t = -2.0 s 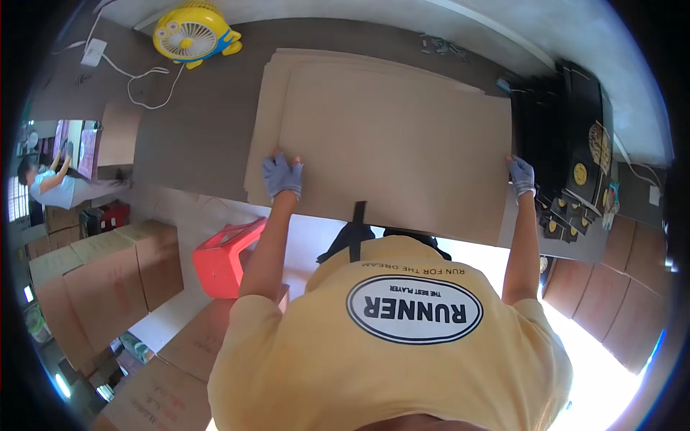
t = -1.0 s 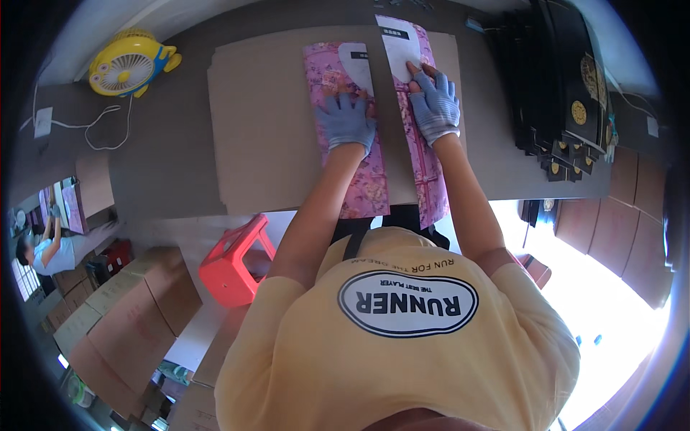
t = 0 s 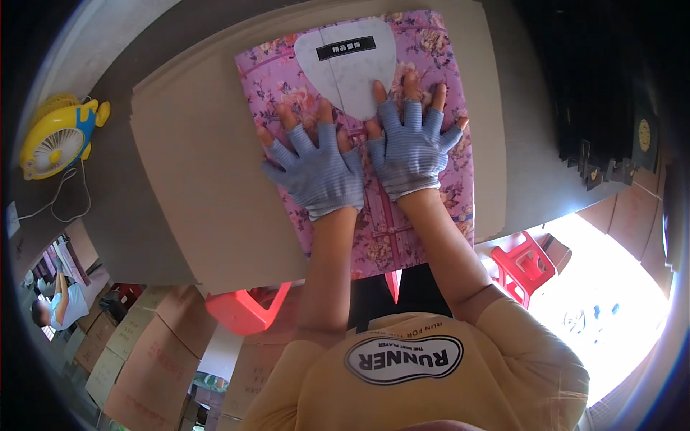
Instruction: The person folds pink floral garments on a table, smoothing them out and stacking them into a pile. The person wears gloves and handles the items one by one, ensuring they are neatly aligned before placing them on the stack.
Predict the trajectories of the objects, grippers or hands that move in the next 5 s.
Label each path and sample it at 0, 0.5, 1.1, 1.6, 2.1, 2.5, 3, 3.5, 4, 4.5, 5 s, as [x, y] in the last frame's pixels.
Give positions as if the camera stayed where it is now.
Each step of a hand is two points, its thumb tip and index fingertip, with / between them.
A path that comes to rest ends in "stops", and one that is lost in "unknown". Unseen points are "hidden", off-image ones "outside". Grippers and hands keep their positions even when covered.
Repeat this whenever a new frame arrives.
pink floral paper garment: [364, 145] [373, 148] [373, 160] [363, 174] [370, 151] [374, 171] [376, 172] [388, 120] [410, 108] [412, 120] [218, 210]
stack of brown paper sheets: [313, 151] [313, 151] [313, 151] [313, 151] [313, 151] [313, 151] [313, 151] [278, 157] [302, 152] [295, 153] [199, 210]
left hand: [341, 131]/[325, 105] [376, 170]/[358, 135] [378, 165]/[364, 132] [411, 201]/[393, 168] [409, 200]/[391, 168] [384, 199]/[375, 169] [396, 214]/[380, 193] [288, 233]/[253, 216] [216, 194]/[196, 194] [208, 191]/[211, 186] [146, 252]/[154, 246]
right hand: [373, 122]/[380, 88] [383, 69]/[374, 46] [458, 278]/[454, 251] [202, 72]/[191, 42] [287, 324]/[278, 313] [477, 193]/[468, 181] [441, 191]/[437, 175] [464, 143]/[481, 130] [488, 126]/[497, 123] [483, 136]/[497, 145] [292, 175]/[330, 164]

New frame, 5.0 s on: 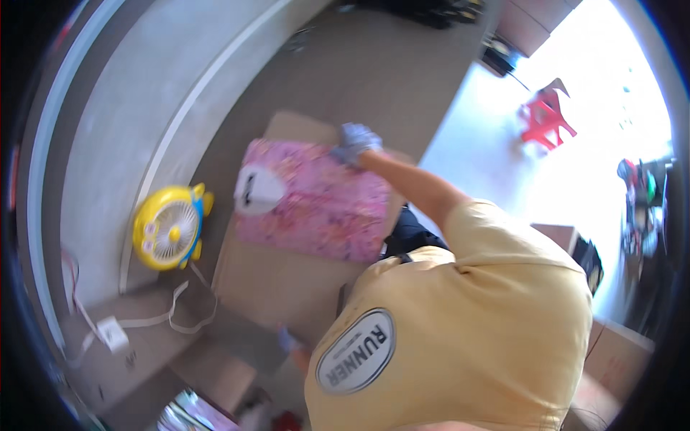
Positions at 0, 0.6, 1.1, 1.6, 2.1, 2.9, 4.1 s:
pink floral paper garment: [313, 199] [294, 218] [312, 212] [351, 157] [331, 92] [350, 86] [350, 86]
pink floral paper garment: hidden hidden hidden hidden hidden [279, 246] [292, 232]
stack of brown paper sheets: [302, 237] [274, 230] [264, 196] [269, 218] [276, 244] stops
left hand: [277, 320]/[283, 320] [241, 305]/[240, 310] [253, 232]/[240, 239] [299, 144]/[277, 148] [319, 101]/[299, 103] [345, 293]/[340, 294] [259, 307]/[256, 312]
right hand: [335, 149]/[348, 135] [309, 188]/[316, 159] [311, 200]/[306, 191] [389, 137]/[380, 133] [429, 155]/[432, 137] [316, 157]/[311, 141] [320, 111]/[321, 106]

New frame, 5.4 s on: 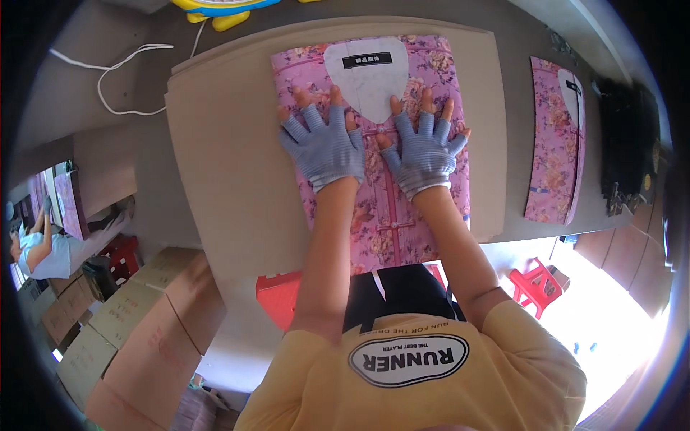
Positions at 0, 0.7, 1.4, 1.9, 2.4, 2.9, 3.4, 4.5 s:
pink floral paper garment: [375, 151] [380, 154] [383, 153] [373, 191] [379, 182] [389, 169] [386, 191] [555, 147]
left hand: [348, 116]/[338, 88] [396, 182]/[383, 150] [395, 182]/[384, 150] [420, 198]/[402, 167] [412, 195]/[398, 169] [398, 192]/[398, 161] [394, 202]/[402, 176] [551, 158]/[547, 136]
right hand: [382, 137]/[396, 99] [412, 66]/[411, 49] [436, 236]/[430, 208] [237, 91]/[222, 74] [313, 327]/[300, 314] [446, 230]/[427, 234] [419, 233]/[401, 237] [514, 212]/[510, 215]

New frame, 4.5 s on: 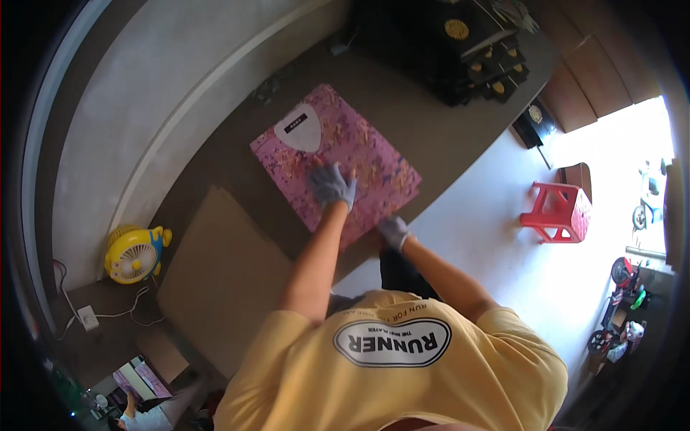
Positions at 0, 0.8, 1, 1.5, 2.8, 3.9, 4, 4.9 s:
light blue stapler: [341, 45] [332, 54] [268, 114] [227, 139] [228, 155] stops
left hand: [352, 168]/[335, 157] [360, 180]/[341, 158] [360, 177]/[341, 154] [356, 165]/[341, 155] [294, 320]/[276, 303] [211, 328]/[209, 333] [208, 325]/[207, 329] [227, 279]/[215, 271]
right hand: [374, 230]/[378, 233] [337, 55]/[324, 47] [278, 109]/[258, 106] [239, 179]/[219, 172] [285, 212]/[297, 199] [293, 186]/[298, 173] [287, 179]/[285, 168] [232, 270]/[222, 256]

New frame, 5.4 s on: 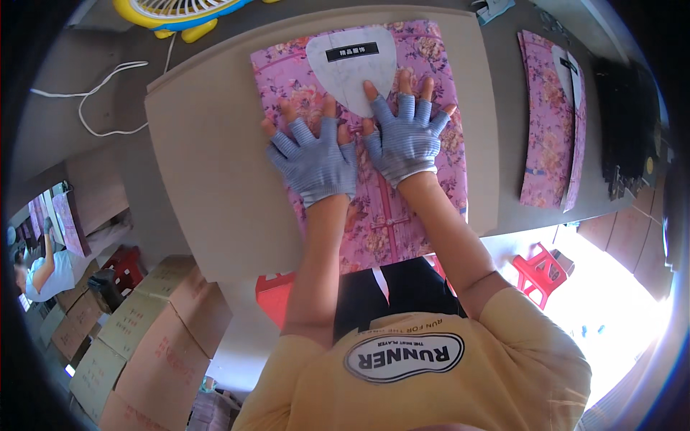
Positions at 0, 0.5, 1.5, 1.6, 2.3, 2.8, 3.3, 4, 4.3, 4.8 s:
pink floral paper garment: [367, 140] [362, 146] [389, 156] [394, 160] [371, 150] [369, 141] [369, 160] [371, 134] [508, 97] [546, 115]
left hand: [343, 123]/[333, 97] [389, 179]/[368, 145] [415, 197]/[396, 168] [418, 198]/[398, 168] [404, 203]/[394, 173] [380, 191]/[385, 164] [386, 199]/[395, 173] [388, 197]/[391, 169] [380, 211]/[385, 185] [351, 232]/[354, 210]
right hand: [367, 121]/[371, 86] [389, 33]/[385, 17] [227, 84]/[220, 66] [240, 128]/[225, 109] [429, 258]/[428, 265] [456, 219]/[451, 220] [405, 138]/[407, 102] [433, 216]/[426, 211] [567, 191]/[567, 182] [550, 146]/[556, 139]

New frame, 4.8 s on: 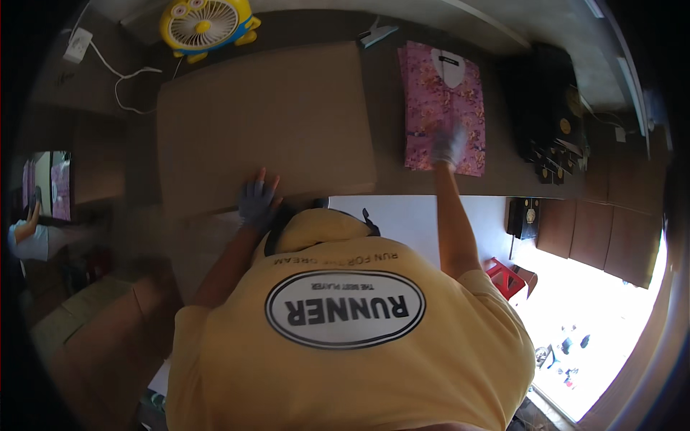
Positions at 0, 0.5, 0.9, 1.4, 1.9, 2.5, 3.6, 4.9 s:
pink floral paper garment: [267, 127] [267, 126] [278, 129] [298, 129] [280, 128] [282, 128] [278, 130] [294, 133]
left hand: [275, 197]/[275, 176] [285, 188]/[286, 176] [206, 167]/[189, 172] [215, 127]/[205, 116] [267, 113]/[261, 98] [276, 121]/[268, 104] [298, 145]/[289, 125] [310, 162]/[301, 140]
right hand: [439, 125]/[447, 121] [375, 100]/[377, 98] [398, 98]/[400, 97] [376, 77]/[373, 64] [290, 110]/[296, 86] [288, 127]/[294, 101] [255, 102]/[248, 90] [333, 198]/[327, 205]

